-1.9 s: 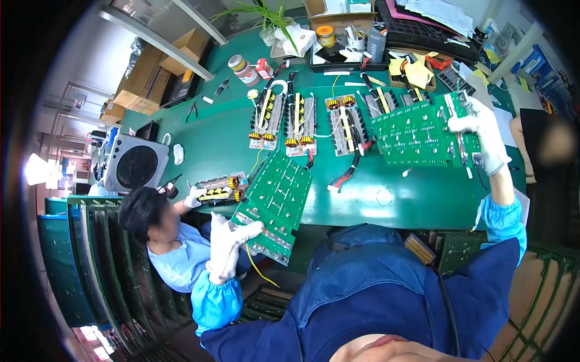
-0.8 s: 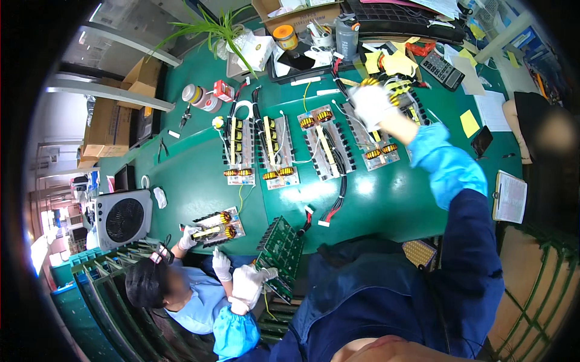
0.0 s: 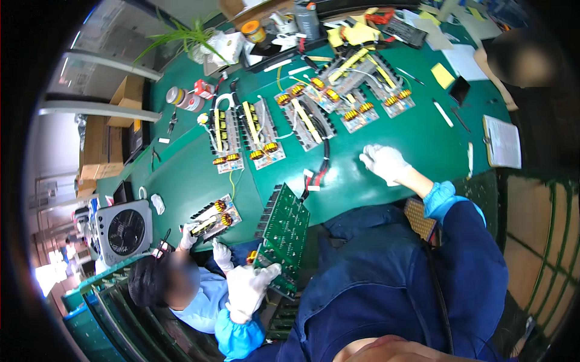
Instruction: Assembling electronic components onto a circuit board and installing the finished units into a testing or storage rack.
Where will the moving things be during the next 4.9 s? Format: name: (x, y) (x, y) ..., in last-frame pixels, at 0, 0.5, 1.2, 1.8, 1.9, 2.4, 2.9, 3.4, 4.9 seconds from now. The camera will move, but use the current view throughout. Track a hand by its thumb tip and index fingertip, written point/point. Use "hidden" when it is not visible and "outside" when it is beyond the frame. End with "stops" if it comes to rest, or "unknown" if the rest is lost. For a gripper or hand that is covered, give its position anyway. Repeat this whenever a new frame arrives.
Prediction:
green circuit board with coils and wires: (283, 237) (339, 251) (406, 164) (410, 173) (412, 174) (415, 177) (411, 179) (403, 187) (417, 174)
left hand: (270, 275)/(273, 270) (318, 303)/(319, 287) (374, 189)/(376, 176) (382, 202)/(384, 194) (389, 203)/(390, 195) (383, 222)/(380, 222) (404, 211)/(402, 209) (424, 208)/(430, 202) (407, 176)/(414, 158)
right hand: (361, 158)/(368, 156) (399, 178)/(374, 195) (459, 117)/(449, 123) (441, 139)/(430, 131) (440, 152)/(434, 138) (438, 143)/(433, 136) (412, 124)/(409, 125) (375, 154)/(370, 137) (452, 182)/(449, 174)

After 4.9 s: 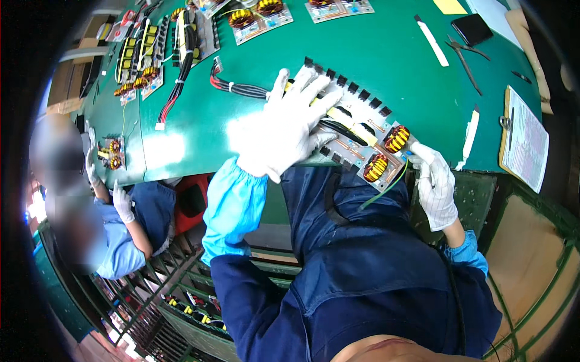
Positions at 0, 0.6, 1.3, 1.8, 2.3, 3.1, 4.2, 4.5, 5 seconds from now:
green circuit board with coils and wires: (344, 125) (335, 149) (326, 136) (328, 136) (319, 136) (321, 132) (319, 130) (329, 127) (323, 130)
left hand: (321, 123)/(336, 89) (299, 159)/(308, 135) (305, 147)/(302, 119) (324, 138)/(319, 123) (251, 182)/(248, 176) (263, 191)/(262, 192) (270, 176)/(260, 173) (241, 181)/(241, 178) (253, 175)/(250, 169)
right hand: (421, 163)/(418, 145) (408, 137)/(401, 126) (391, 108)/(378, 105) (373, 132)/(361, 107) (361, 121)/(359, 92) (367, 114)/(361, 91) (368, 114)/(360, 92) (370, 115)/(376, 86) (375, 112)/(375, 89)

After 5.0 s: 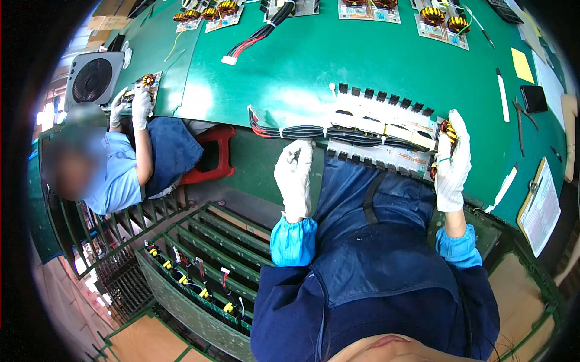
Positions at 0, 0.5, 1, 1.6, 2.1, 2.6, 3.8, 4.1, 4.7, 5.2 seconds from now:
green circuit board with coils and wires: (385, 132) (384, 135) (389, 137) (391, 141) (391, 141) (389, 142) (394, 139) (395, 139) stops
left hand: (308, 149)/(305, 142) (299, 151)/(298, 144) (340, 145)/(333, 122) (357, 137)/(365, 119) (353, 137)/(359, 120) (307, 138)/(317, 109) (378, 155)/(401, 134) (381, 154)/(401, 136) (376, 155)/(402, 132) (383, 147)/(406, 131)
right hand: (446, 136)/(453, 117) (454, 135)/(454, 116) (488, 146)/(474, 127) (493, 148)/(473, 127) (491, 147)/(470, 127) (493, 148)/(473, 127) (489, 148)/(469, 130) (485, 147)/(463, 136) (467, 148)/(469, 134) (469, 148)/(477, 135)

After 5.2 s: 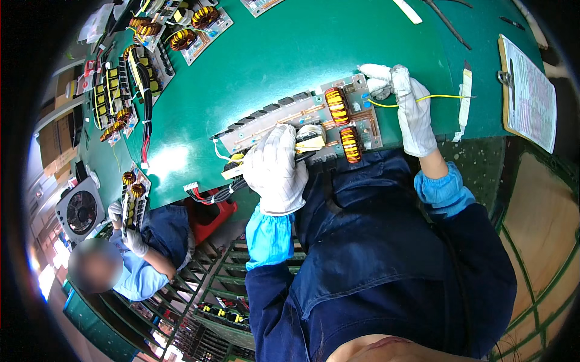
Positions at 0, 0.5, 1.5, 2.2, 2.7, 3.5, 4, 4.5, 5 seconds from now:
green circuit board with coils and wires: (304, 130) (304, 130) (299, 133) (301, 128) (299, 134) (283, 122) (170, 119) (242, 108) (305, 101)
left hand: (292, 149)/(293, 126) (292, 152)/(292, 124) (298, 146)/(294, 117) (304, 138)/(301, 111) (297, 151)/(297, 119) (294, 143)/(249, 109) (188, 150)/(152, 123) (237, 139)/(232, 110) (269, 147)/(274, 123)
right hand: (386, 86)/(387, 66) (393, 85)/(386, 72) (411, 68)/(386, 52) (384, 123)/(394, 63) (397, 138)/(396, 74) (381, 123)/(385, 68) (357, 114)/(347, 62) (361, 116)/(355, 79) (429, 64)/(408, 50)

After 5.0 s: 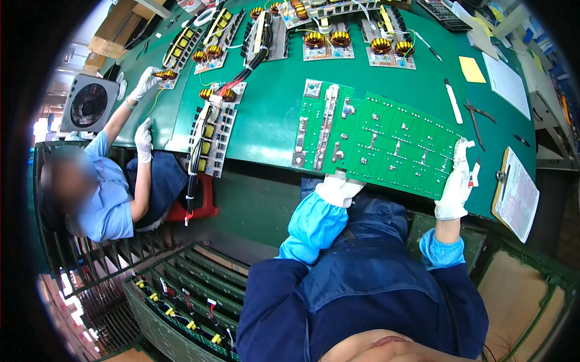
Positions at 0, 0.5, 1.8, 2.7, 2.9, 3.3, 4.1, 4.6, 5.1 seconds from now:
green circuit board with coils and wires: (376, 138) (383, 142) (385, 142) (383, 139) (398, 133) (470, 111) (448, 116) (394, 137) (378, 147)
left hand: (337, 153)/(345, 141) (299, 126)/(326, 109) (314, 126)/(336, 120) (313, 123)/(337, 115) (337, 119)/(353, 110) (426, 104)/(429, 66) (395, 97)/(398, 69) (316, 115)/(351, 107) (305, 122)/(331, 118)
right hand: (462, 146)/(451, 136) (460, 140)/(452, 131) (452, 138)/(455, 126) (455, 131)/(458, 122) (463, 133)/(459, 125) (466, 138)/(462, 131) (466, 134)/(458, 127) (453, 132)/(453, 121) (445, 146)/(449, 135)

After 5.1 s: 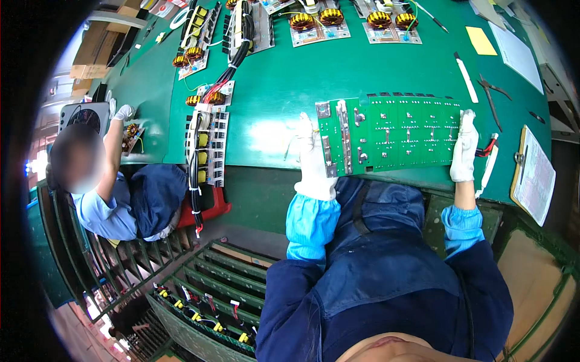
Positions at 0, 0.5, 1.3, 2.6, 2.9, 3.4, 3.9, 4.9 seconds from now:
green circuit board with coils and wires: (388, 134) (389, 136) (388, 134) (363, 118) (362, 118) (363, 118) (368, 117) (368, 117)
left hand: (303, 118)/(332, 110) (298, 128)/(314, 118) (301, 126)/(322, 116) (269, 118)/(284, 107) (275, 112)/(294, 100) (272, 116)/(288, 105) (274, 116)/(289, 103) (285, 109)/(308, 94)
right hand: (460, 126)/(463, 113) (458, 135)/(460, 116) (457, 126)/(460, 109) (434, 103)/(433, 86) (434, 103)/(433, 86) (433, 93)/(426, 81) (436, 100)/(430, 81) (457, 63)/(456, 63)

